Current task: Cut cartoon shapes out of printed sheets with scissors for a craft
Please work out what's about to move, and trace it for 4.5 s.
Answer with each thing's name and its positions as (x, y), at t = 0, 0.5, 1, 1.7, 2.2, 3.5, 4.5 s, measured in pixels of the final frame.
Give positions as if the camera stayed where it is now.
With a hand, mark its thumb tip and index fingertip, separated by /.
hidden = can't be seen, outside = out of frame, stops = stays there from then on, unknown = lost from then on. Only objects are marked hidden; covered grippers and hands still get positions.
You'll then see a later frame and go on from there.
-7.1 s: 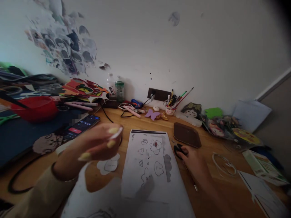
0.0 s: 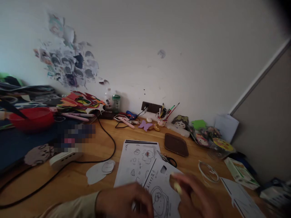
sheet printed with Hello Kitty toast: (160, 191) (160, 198) (159, 201) (147, 206) (147, 203) hidden hidden
left hand: (154, 210)/(149, 210) (148, 197)/(140, 201) (147, 187)/(145, 192) (148, 178)/(145, 183) (147, 178)/(144, 182) outside outside
right hand: (177, 175)/(173, 171) (171, 169)/(170, 165) (171, 167)/(170, 170) (168, 174)/(166, 173) (174, 174)/(174, 178) (149, 181)/(143, 174) (159, 161)/(158, 160)

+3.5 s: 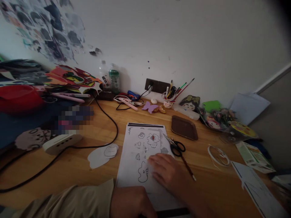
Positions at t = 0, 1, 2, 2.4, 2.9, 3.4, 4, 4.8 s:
sheet printed with Hello Kitty toast: hidden hidden (145, 198) (147, 191) (145, 183) (142, 173) (128, 216) (135, 204)
left hand: outside outside (156, 179)/(151, 181) (150, 161)/(146, 165) (149, 152)/(145, 157) (145, 145)/(141, 150) (151, 217)/(155, 211) (158, 178)/(159, 200)
right hand: (156, 168)/(149, 161) (168, 149)/(165, 147) unknown

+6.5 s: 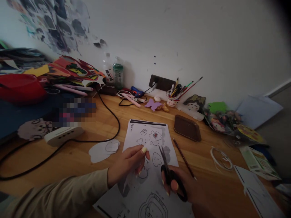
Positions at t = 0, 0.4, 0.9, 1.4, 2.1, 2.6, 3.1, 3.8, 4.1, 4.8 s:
black-handled scissors: hidden (164, 176) (163, 173) (163, 173) (163, 173) (163, 173) (164, 173) (167, 165) (175, 152) (174, 152)
sheet printed with Hello Kitty toast: (145, 199) (146, 200) (148, 195) (147, 193) (146, 194) (146, 195) (146, 196) (144, 195) (149, 197) (165, 201)
left hand: (149, 149)/(149, 160) (150, 152)/(151, 164) (151, 154)/(152, 167) (151, 153)/(151, 167) (151, 155)/(151, 169) (152, 155)/(150, 169) (151, 155)/(151, 169) (148, 149)/(149, 161) (150, 155)/(151, 170) outside

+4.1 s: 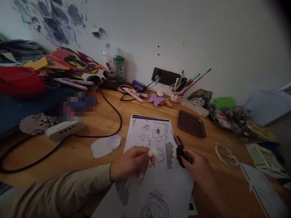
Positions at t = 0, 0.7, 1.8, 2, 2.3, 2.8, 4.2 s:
sheet printed with Hello Kitty toast: (152, 194) (169, 197) (162, 201) (161, 200) (160, 200) (159, 195) (167, 196)
left hand: (154, 151)/(154, 167) outside (142, 216)/outside unknown
right hand: (178, 154)/(177, 155) (180, 151)/(180, 145) (157, 163)/(153, 164) (160, 161)/(155, 163) (173, 214)/outside (154, 156)/(150, 158) (152, 142)/(153, 142)

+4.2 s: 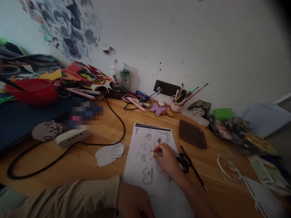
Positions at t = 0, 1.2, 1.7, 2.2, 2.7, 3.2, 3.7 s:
sheet printed with Hello Kitty toast: (170, 207) hidden hidden (272, 211) (282, 215) stops
tiny white paper cutout: (152, 155) hidden hidden hidden hidden hidden (193, 150)
left hand: outside outside (151, 170)/(154, 164) (152, 165)/(153, 165) (150, 166)/(152, 161) (150, 165)/(151, 167) (190, 147)/(187, 142)

